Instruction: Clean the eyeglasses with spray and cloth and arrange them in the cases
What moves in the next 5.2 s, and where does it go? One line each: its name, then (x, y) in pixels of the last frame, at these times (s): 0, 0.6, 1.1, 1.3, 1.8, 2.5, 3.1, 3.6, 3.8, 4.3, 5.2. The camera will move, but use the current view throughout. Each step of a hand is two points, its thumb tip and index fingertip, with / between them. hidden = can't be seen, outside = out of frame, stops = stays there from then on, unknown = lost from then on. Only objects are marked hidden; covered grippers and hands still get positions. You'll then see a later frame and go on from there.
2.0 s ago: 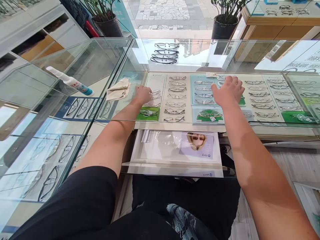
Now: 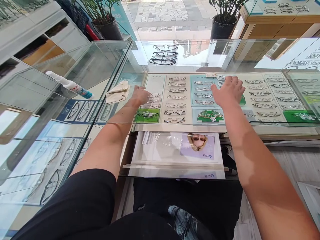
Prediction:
bunch of black-framed eyeglasses: (163, 60) (163, 60) (163, 60) (163, 60) (163, 60) (163, 60) (164, 59) (154, 73) (147, 82) (161, 150) (150, 88)
right hand: (211, 81)/(223, 78) (211, 81)/(222, 78) (211, 80)/(222, 78) (211, 81)/(223, 78) (212, 84)/(225, 80) (207, 74)/(207, 74) (170, 63)/(171, 64) unknown

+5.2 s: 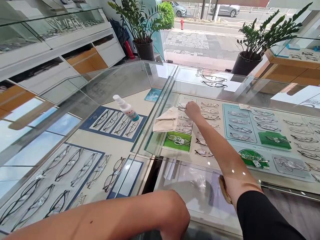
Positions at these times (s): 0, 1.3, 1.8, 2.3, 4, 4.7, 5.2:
bunch of dark thin-framed eyeglasses: (214, 81) (214, 81) (214, 81) (214, 81) (210, 200) (190, 107) (185, 104)
left hand: outside outside outside/(172, 234) unknown
right hand: (188, 110)/(186, 111) (186, 110)/(185, 113) (185, 119)/(187, 124) (202, 180)/(214, 193) (223, 200)/(221, 206) (196, 109)/(193, 111) (189, 103)/(187, 105)

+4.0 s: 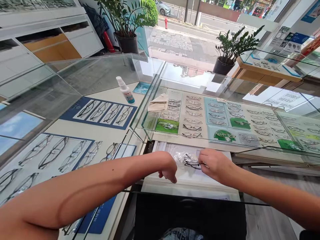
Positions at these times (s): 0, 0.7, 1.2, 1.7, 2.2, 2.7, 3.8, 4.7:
bunch of dark thin-framed eyeglasses: (193, 162) (176, 99) (171, 97) (171, 98) (171, 97) (172, 95) (172, 95) hidden
glass-fronted drawer with portrait leaflet: (191, 171) (191, 171) (191, 171) (191, 171) (191, 171) (191, 171) (199, 162) (199, 162)
left hand: (181, 184)/(180, 173) (166, 206)/(167, 202) (175, 200)/(177, 200) (176, 198)/(178, 198) (174, 197)/(177, 197) (182, 196)/(178, 192) (177, 160)/(173, 160) (103, 201)/(81, 182)
right hand: (202, 162)/(201, 167) (181, 102)/(179, 104) (175, 97)/(174, 99) (173, 99)/(173, 99) (175, 98)/(174, 98) (173, 97)/(172, 98) (209, 161)/(210, 138) (208, 135)/(210, 118)

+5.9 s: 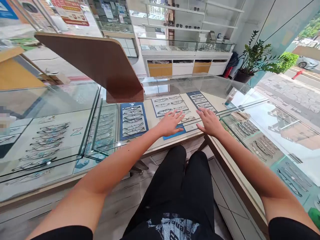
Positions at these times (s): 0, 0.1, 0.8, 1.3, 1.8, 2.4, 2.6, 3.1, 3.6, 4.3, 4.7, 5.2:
wooden-backed tabletop mirror: (100, 67) (100, 67) (100, 67) (100, 67) (103, 68) (88, 70) (76, 71) (26, 71) (3, 70) (91, 85) stops
left hand: (184, 130)/(184, 115) (184, 130)/(185, 116) (182, 131)/(185, 117) (177, 118)/(177, 114) (148, 96)/(118, 92) (134, 92)/(109, 93) (126, 93)/(100, 93) (107, 95)/(73, 96) (97, 95)/(58, 97) (159, 154)/(159, 153) (155, 149)/(154, 150) (158, 158)/(156, 158)
right hand: (198, 124)/(196, 111) (194, 122)/(191, 110) (191, 122)/(188, 111) (192, 122)/(190, 113) (191, 122)/(188, 113) (191, 123)/(188, 113) (191, 123)/(188, 112) (191, 122)/(188, 112) (190, 122)/(188, 113) (190, 124)/(187, 111) (206, 101)/(202, 106) (215, 94)/(212, 106)

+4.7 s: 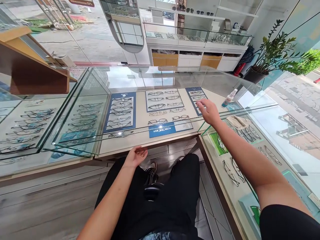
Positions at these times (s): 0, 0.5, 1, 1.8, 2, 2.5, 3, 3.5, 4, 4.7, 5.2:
glass-fronted drawer with colourful cards and pens: (147, 146) (149, 149) (151, 160) (158, 154) stops
bunch of thin metal-framed eyeglasses: (202, 107) (202, 107) (202, 107) (202, 107) (202, 107) (202, 107) (203, 104) (203, 102) (187, 106) (176, 142) (187, 101)
left hand: (142, 147)/(140, 148) (142, 158)/(140, 157) (143, 181)/(141, 178) (190, 136)/(189, 138) (195, 121)/(195, 120) (205, 108)/(204, 106) (204, 109)/(203, 108) (205, 107)/(203, 109) (193, 111)/(193, 112) (184, 147)/(177, 149) (197, 105)/(192, 108)
right hand: (198, 101)/(195, 106) (211, 94)/(207, 107) (199, 107)/(199, 112) (199, 104)/(206, 111) (204, 100)/(209, 109) (200, 103)/(207, 112) (194, 107)/(203, 114) (189, 107)/(198, 115) (195, 103)/(200, 111) (205, 100)/(210, 108) (216, 95)/(217, 104)

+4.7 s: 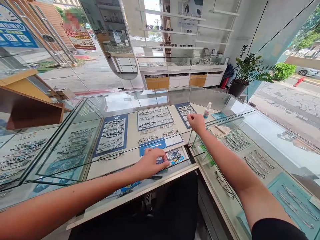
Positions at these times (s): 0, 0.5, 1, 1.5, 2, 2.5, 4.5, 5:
bunch of thin metal-framed eyeglasses: (162, 158) (169, 119) (179, 118) stops
left hand: (170, 162)/(164, 165) (179, 121)/(175, 124) (186, 119)/(182, 121) (185, 112)/(181, 113) (185, 140)/(184, 142) (189, 115)/(189, 113) (188, 110)/(188, 113) unknown
right hand: (188, 115)/(193, 121) (197, 109)/(199, 117) (197, 109)/(199, 117) (196, 109)/(198, 117) (185, 113)/(190, 122) (166, 131)/(175, 136) (166, 128)/(174, 135) (167, 127)/(174, 133)

